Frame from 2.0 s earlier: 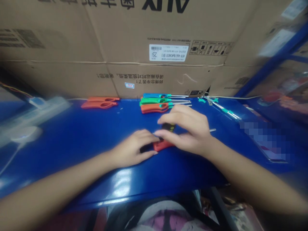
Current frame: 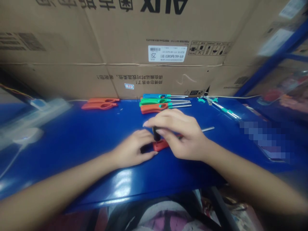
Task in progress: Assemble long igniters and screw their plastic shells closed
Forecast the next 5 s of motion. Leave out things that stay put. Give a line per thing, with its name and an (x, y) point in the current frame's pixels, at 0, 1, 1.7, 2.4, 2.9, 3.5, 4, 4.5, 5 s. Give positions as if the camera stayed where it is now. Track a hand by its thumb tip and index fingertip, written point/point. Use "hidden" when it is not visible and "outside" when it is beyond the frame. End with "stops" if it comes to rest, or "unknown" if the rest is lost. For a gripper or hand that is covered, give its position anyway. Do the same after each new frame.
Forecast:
red long igniter with metal nozzle: (163, 144) (156, 148) (163, 128) (162, 114) (158, 115) stops
black and yellow stubby screwdriver: (157, 133) (156, 139) (211, 93) (202, 107) (200, 108) (198, 109) stops
red plastic shell half: (99, 105) (99, 105) (99, 105) (99, 105) (108, 102) (94, 99) (146, 131) (142, 141) (153, 132)
red plastic shell half: (99, 107) (99, 107) (99, 107) (99, 107) (108, 104) (94, 101) (146, 136) (142, 144) (153, 136)
left hand: (156, 152)/(160, 145) (156, 152)/(158, 146) (147, 133)/(150, 124) (148, 120)/(147, 117) (113, 107)/(112, 106) (104, 106)/(101, 109) (146, 139)/(144, 140) (148, 144)/(152, 141) (145, 140)/(149, 131)
right hand: (160, 129)/(145, 127) (153, 144)/(143, 133) (206, 94)/(203, 93) (201, 113)/(198, 108) (185, 111)/(182, 111) (171, 125)/(168, 127) (160, 142)/(152, 137) (157, 143)/(151, 140) (165, 140)/(171, 135)

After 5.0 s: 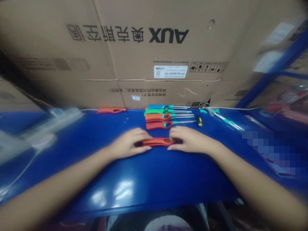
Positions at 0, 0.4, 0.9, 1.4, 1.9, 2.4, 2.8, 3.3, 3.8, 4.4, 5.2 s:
red plastic shell half: (159, 141) (159, 140) (160, 136) (168, 130) (163, 155) (161, 154) (159, 152) (159, 151) (159, 150) (158, 152) (163, 151)
red plastic shell half: (159, 144) (159, 144) (160, 143) (160, 141) (157, 140) (159, 139) (158, 140) (158, 139) (158, 140) (157, 139) (156, 134)
metal nozzle tube with wires: (225, 121) (225, 121) (225, 121) (225, 121) (225, 121) (225, 121) (225, 121) (225, 121) (225, 121) (225, 121) (218, 116)
left hand: (149, 149)/(153, 140) (149, 148)/(155, 138) (148, 147)/(154, 134) (148, 145)/(153, 134) (149, 148)/(153, 136) (150, 148)/(155, 143) (148, 147)/(154, 145) (149, 156)/(154, 145) (149, 156)/(154, 145) (148, 159)/(155, 145) (150, 157)/(157, 148)
right hand: (168, 149)/(174, 144) (168, 148)/(174, 142) (169, 137)/(175, 139) (179, 126)/(188, 133) (174, 149)/(179, 149) (171, 146)/(169, 144) (170, 146)/(170, 146) (169, 147)/(170, 146) (169, 146)/(169, 146) (168, 147)/(167, 145) (221, 122)/(219, 119)

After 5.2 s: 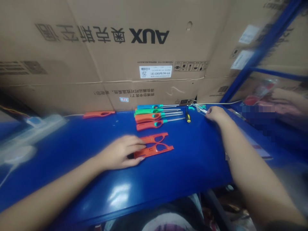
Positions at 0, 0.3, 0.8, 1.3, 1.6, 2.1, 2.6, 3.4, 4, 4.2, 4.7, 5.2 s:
red plastic shell half: (153, 151) (153, 150) (147, 146) (144, 146) (145, 146) (149, 144) (150, 145) (147, 145) (151, 144) (151, 144) (146, 145) (145, 146)
metal nozzle tube with wires: (205, 112) (205, 112) (200, 105) (166, 133) (165, 132) (162, 134) (157, 135) (158, 140) (159, 137) (158, 134) (161, 138) (161, 142)
left hand: (142, 158)/(148, 148) (142, 157)/(147, 149) (135, 151)/(141, 147) (138, 153)/(140, 144) (144, 150)/(147, 141) (142, 148)/(145, 146) (143, 147)/(146, 144) (141, 144)/(144, 141) (142, 149)/(146, 147) (142, 146)/(144, 150) (140, 140)/(141, 139) (141, 143)/(144, 140)
right hand: (208, 117)/(206, 114) (208, 118)/(206, 114) (197, 109)/(198, 107) (163, 137)/(167, 136) (160, 135)/(171, 137) (158, 137)/(163, 139) (159, 136)/(156, 136) (162, 146)/(158, 147) (158, 140)/(157, 140) (159, 136)/(158, 136) (159, 142)/(158, 142) (161, 146)/(159, 146)

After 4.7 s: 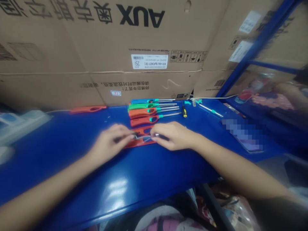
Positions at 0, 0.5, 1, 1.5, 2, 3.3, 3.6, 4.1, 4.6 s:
left hand: (133, 138)/(135, 136) (135, 140)/(138, 137) (137, 142)/(140, 140) (137, 143)/(142, 141) (138, 143)/(142, 143) (137, 145)/(143, 144) (138, 151)/(143, 143) (138, 151)/(141, 145) (137, 149)/(141, 142)
right hand: (154, 139)/(153, 139) (156, 143)/(154, 143) (159, 141)/(157, 140) (161, 143)/(161, 144) (161, 142)/(162, 143) (160, 141)/(159, 142) stops

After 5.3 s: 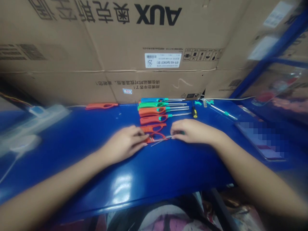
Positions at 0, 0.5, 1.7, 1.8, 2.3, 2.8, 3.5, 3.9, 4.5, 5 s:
metal nozzle tube with wires: (171, 137) (172, 138) (172, 139) (172, 139) (166, 141) (166, 142) (162, 141) stops
left hand: (146, 143)/(150, 138) (147, 144)/(151, 139) (146, 145)/(152, 141) (146, 144)/(151, 141) (146, 146)/(153, 143) (146, 146)/(153, 145) (146, 146)/(153, 144) stops
right hand: (174, 136)/(174, 138) (172, 140)/(174, 140) (171, 138)/(178, 139) (171, 138)/(178, 139) (166, 143)/(165, 143) (166, 145)/(165, 146) (161, 141)/(163, 142) stops

